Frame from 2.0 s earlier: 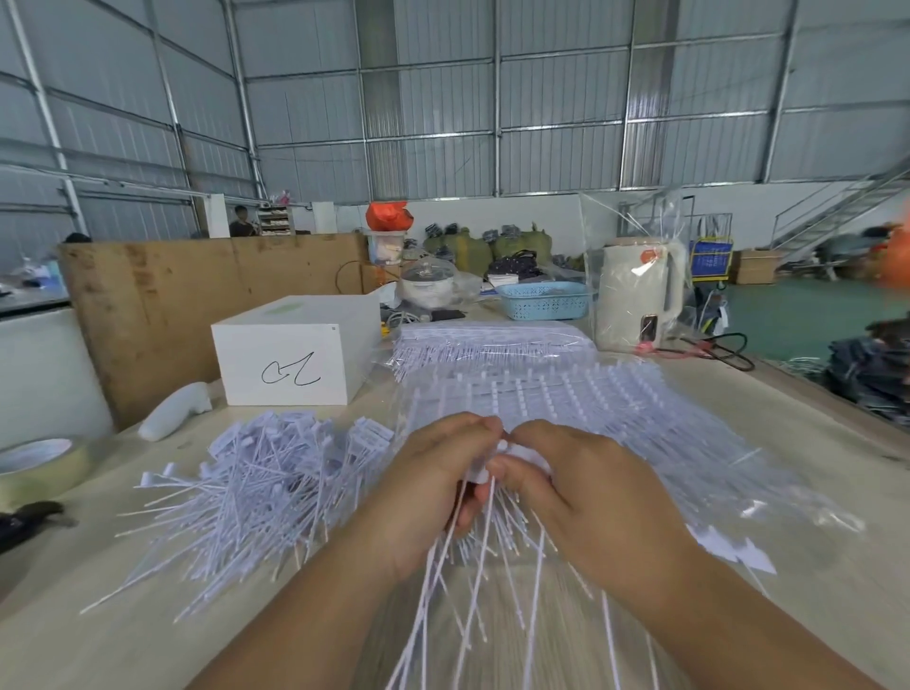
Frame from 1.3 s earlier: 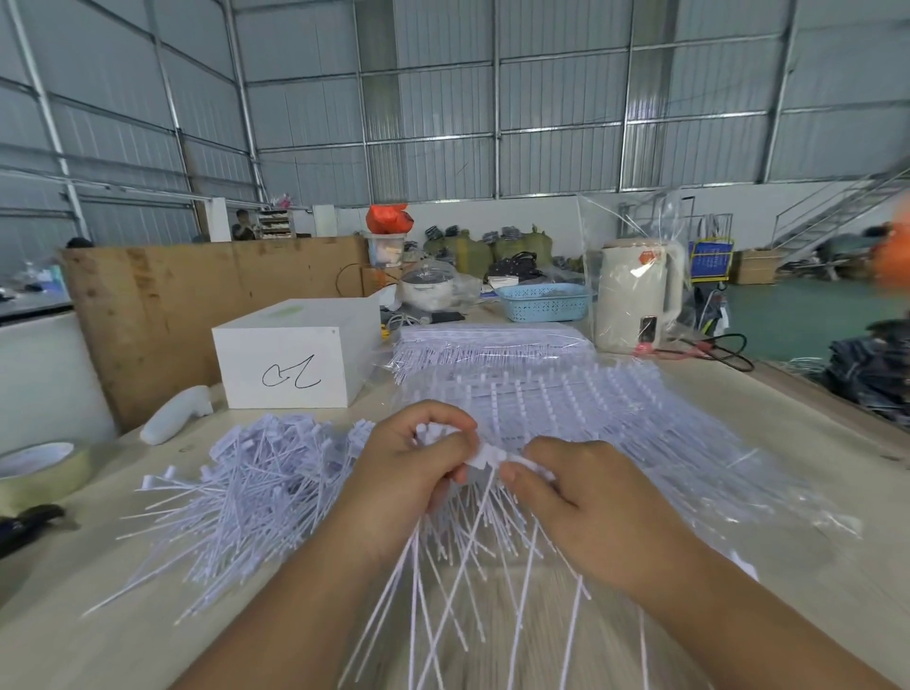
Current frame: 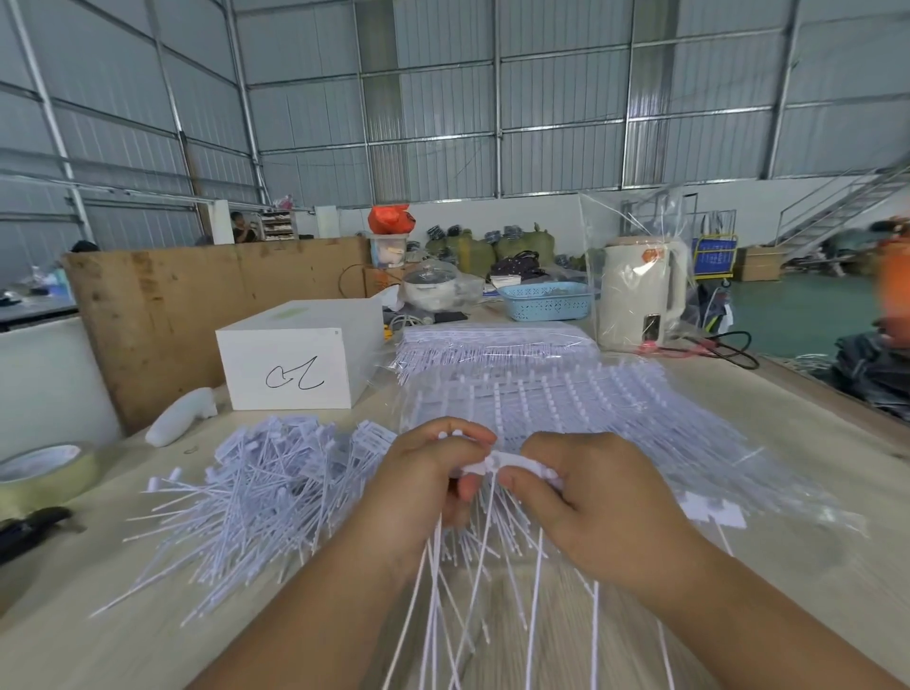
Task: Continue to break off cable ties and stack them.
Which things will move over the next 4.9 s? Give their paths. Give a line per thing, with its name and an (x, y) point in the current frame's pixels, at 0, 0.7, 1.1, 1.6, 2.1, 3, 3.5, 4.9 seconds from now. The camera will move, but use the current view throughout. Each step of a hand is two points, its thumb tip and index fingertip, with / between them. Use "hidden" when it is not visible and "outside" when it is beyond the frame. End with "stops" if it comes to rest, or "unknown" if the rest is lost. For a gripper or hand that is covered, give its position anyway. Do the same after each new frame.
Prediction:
bunch of white cable ties: (446, 455) (472, 472) (454, 457) (441, 452) (461, 464) (454, 464) (433, 443) (473, 453)
strip of white cable ties: (526, 467) (532, 472) (529, 480) (531, 469) (529, 459) (531, 496) (527, 473) (538, 472)
left hand: (485, 455)/(497, 445) (500, 435)/(511, 454) (505, 454)/(503, 465) (489, 455)/(484, 455) (497, 425)/(500, 436) (497, 484)/(496, 479) (482, 444)/(471, 442) (520, 487)/(510, 435)
right hand: (503, 469)/(541, 498) (494, 484)/(515, 461) (490, 482)/(514, 490) (508, 472)/(544, 499) (497, 466)/(511, 488) (492, 508)/(524, 502) (501, 474)/(542, 507) (503, 472)/(515, 459)

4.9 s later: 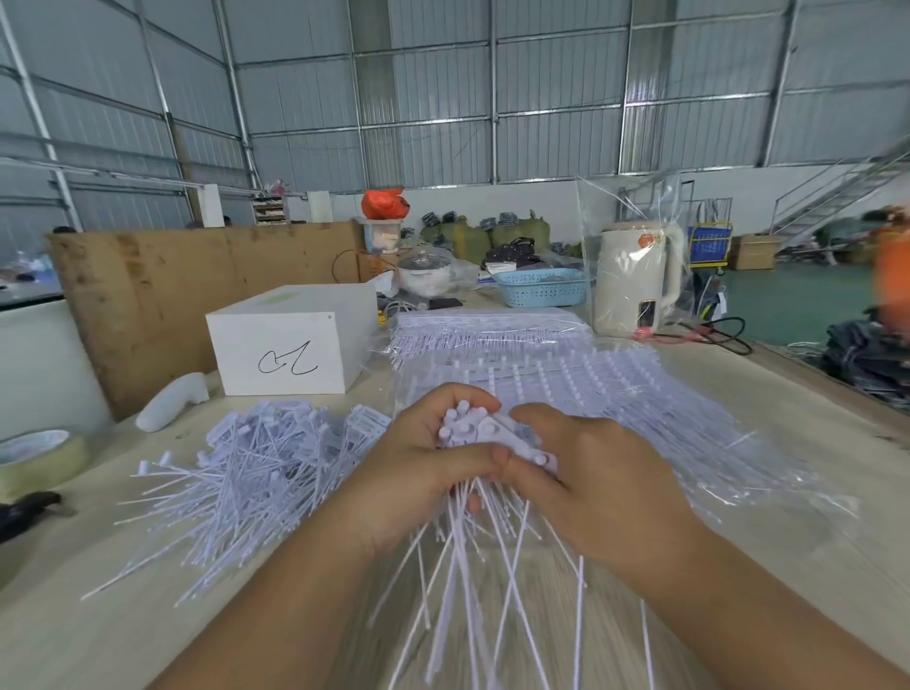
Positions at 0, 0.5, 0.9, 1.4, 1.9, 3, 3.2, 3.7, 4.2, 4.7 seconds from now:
bunch of white cable ties: (466, 434) (456, 430) (443, 422) (426, 480) (471, 426) (448, 418) (442, 420) (468, 418) (467, 431) (442, 410)
strip of white cable ties: (532, 452) (527, 453) (528, 453) (488, 482) (539, 448) (520, 458) (511, 456) (529, 445) (527, 451) (514, 446)
left hand: (513, 467)/(504, 415) (496, 444)/(482, 418) (483, 424)/(466, 411) (460, 443)/(437, 432) (516, 427)/(505, 408) (496, 437)/(467, 409) (482, 434)/(460, 411) (500, 451)/(485, 401) (506, 473)/(500, 414) (485, 416)/(463, 398)
right hand: (496, 452)/(508, 440) (501, 453)/(524, 469) (495, 452)/(535, 486) (494, 500)/(531, 513) (496, 456)/(503, 391) (497, 460)/(531, 493) (503, 465)/(536, 486) (500, 448)/(516, 480) (494, 460)/(555, 501) (486, 456)/(520, 495)

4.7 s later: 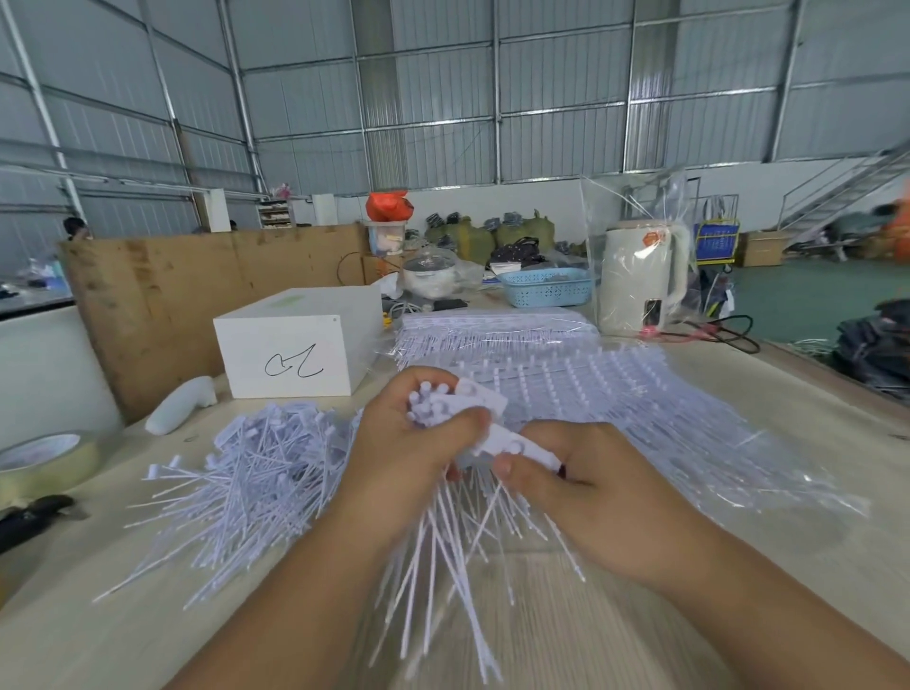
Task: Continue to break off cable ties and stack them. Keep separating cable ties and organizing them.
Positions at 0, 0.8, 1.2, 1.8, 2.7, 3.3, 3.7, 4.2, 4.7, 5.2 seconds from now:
bunch of white cable ties: (448, 413) (411, 414) (479, 413) (512, 439) (526, 449) (558, 411) (379, 352) (321, 384) (303, 428) hidden
strip of white cable ties: (520, 448) (505, 473) (540, 424) hidden hidden hidden hidden hidden hidden hidden
left hand: (491, 418)/(469, 400) (439, 423)/(416, 400) (517, 443)/(505, 389) (526, 503)/(525, 374) (530, 512)/(488, 352) (532, 461)/(529, 485) (404, 369)/(417, 369) (312, 420)/(307, 410) (340, 420)/(313, 413) (466, 465)/(462, 452)
right hand: (493, 458)/(527, 497) (500, 463)/(532, 499) (508, 430)/(521, 471) (495, 450)/(493, 405) (492, 489)/(504, 438) (536, 414)/(571, 376) (472, 552)/(494, 530) (473, 542)/(506, 546) (483, 521)/(481, 457) (527, 536)/(521, 537)

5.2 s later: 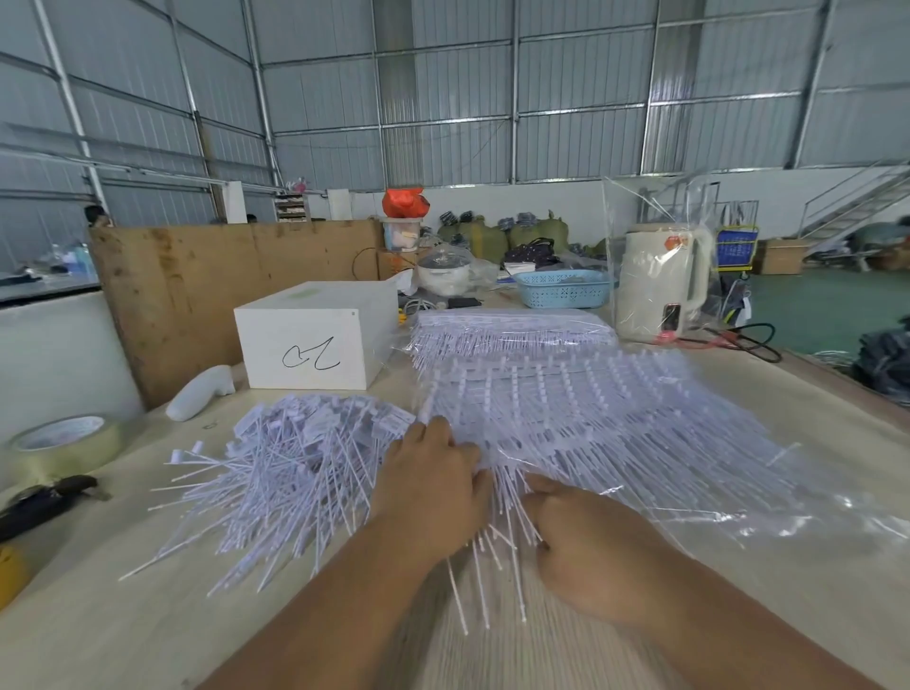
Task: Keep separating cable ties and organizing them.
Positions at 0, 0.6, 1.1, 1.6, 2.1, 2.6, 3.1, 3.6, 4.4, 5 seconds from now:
strip of white cable ties: hidden hidden (551, 457) (524, 472) (535, 483) (535, 493) (567, 442) (543, 448) (549, 442) (542, 440)
left hand: (484, 463)/(480, 450) (453, 468)/(434, 448) (444, 469)/(412, 446) (441, 449)/(435, 472) (470, 464)/(495, 459) (474, 470)/(503, 449) (447, 466)/(478, 442) (444, 452)/(464, 440) (473, 371)/(428, 441) (376, 348)/(354, 408)
right hand: (546, 537)/(540, 537) (540, 528)/(526, 494) (530, 517)/(509, 453) (522, 491)/(500, 443) (534, 516)/(507, 485) (544, 498)/(532, 471) (574, 457)/(585, 443) (547, 450)/(559, 446) (530, 454)/(554, 460) (507, 431)/(586, 463)

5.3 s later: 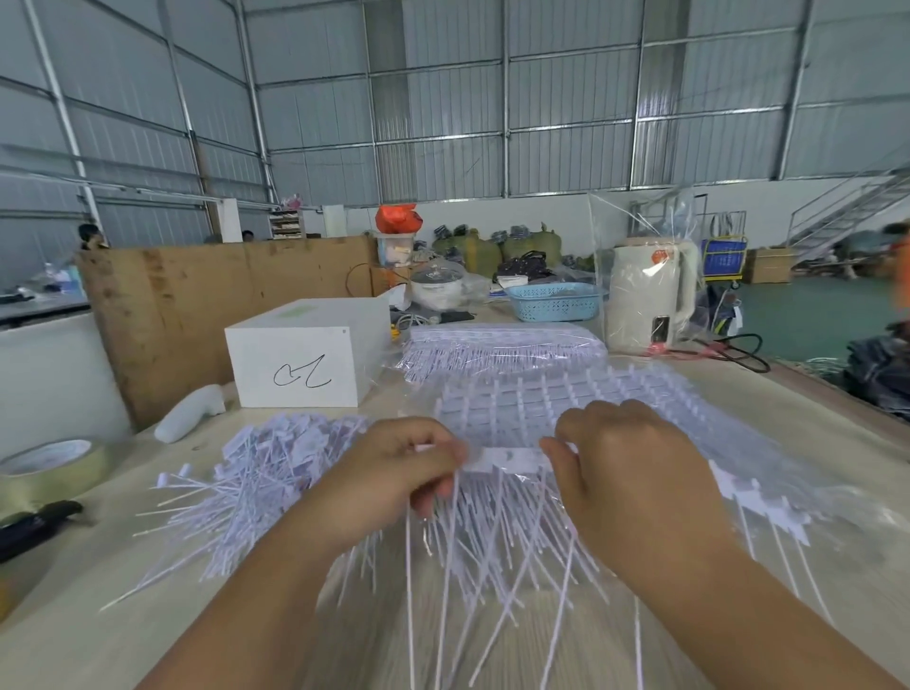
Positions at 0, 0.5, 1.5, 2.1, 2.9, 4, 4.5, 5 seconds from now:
strip of white cable ties: (533, 461) (524, 481) (529, 496) (535, 483) (531, 476) (526, 465) (548, 478) (533, 469)
bunch of white cable ties: hidden hidden hidden (455, 467) (460, 488) (396, 480) (489, 469) (454, 457)
left hand: (476, 448)/(460, 474) (494, 436)/(491, 488) (509, 416)/(517, 485) (497, 459)/(509, 475) (503, 417)/(514, 465) (426, 411)/(420, 420) (559, 502)/(543, 479) (517, 485)/(497, 476)
right hand: (556, 466)/(581, 476) (494, 493)/(498, 500) (490, 506)/(485, 415) (502, 484)/(542, 508) (489, 482)/(493, 414) (492, 463)/(535, 487) (515, 481)/(504, 420) (516, 473)/(565, 518)

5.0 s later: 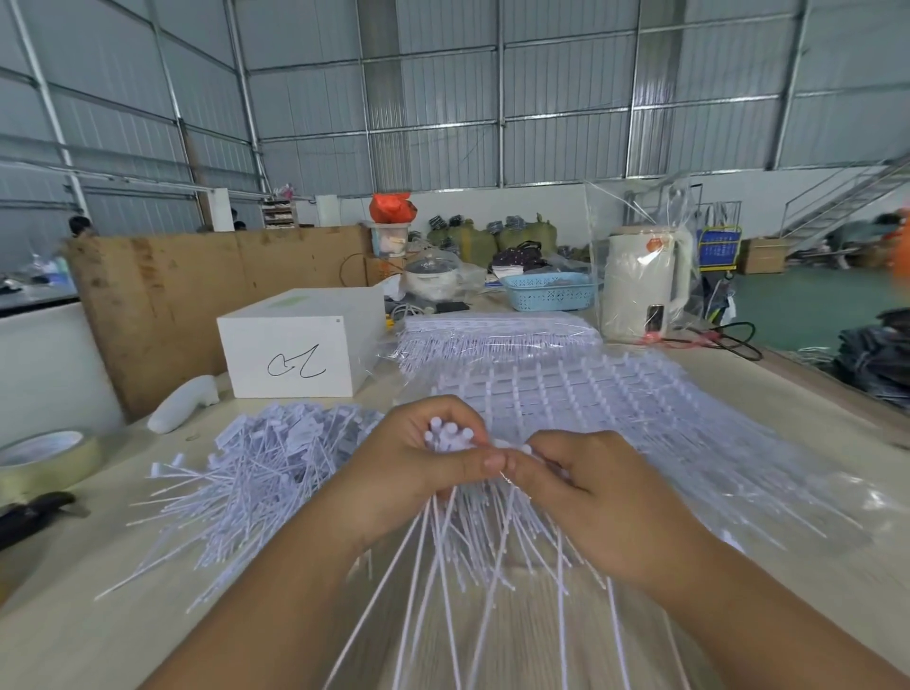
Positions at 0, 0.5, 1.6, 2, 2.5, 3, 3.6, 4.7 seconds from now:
strip of white cable ties: (526, 452) (540, 466) (522, 463) (530, 461) (516, 468) (510, 453) (544, 479) (518, 464)
bunch of white cable ties: (448, 441) (467, 453) (463, 453) (485, 449) (451, 443) (404, 456) (479, 456) (403, 450)
left hand: (510, 468)/(491, 459) (523, 470)/(507, 479) (501, 461)/(510, 435) (551, 482)/(530, 452) (500, 446)/(495, 443) (436, 429)/(428, 428) (542, 476)/(525, 448) (432, 429)/(424, 416)
right hand: (509, 456)/(558, 501) (505, 472)/(556, 504) (481, 470)/(498, 394) (506, 468)/(506, 450) (501, 471)/(530, 501) (487, 447)/(512, 475) (502, 473)/(494, 420) (495, 475)/(526, 488)

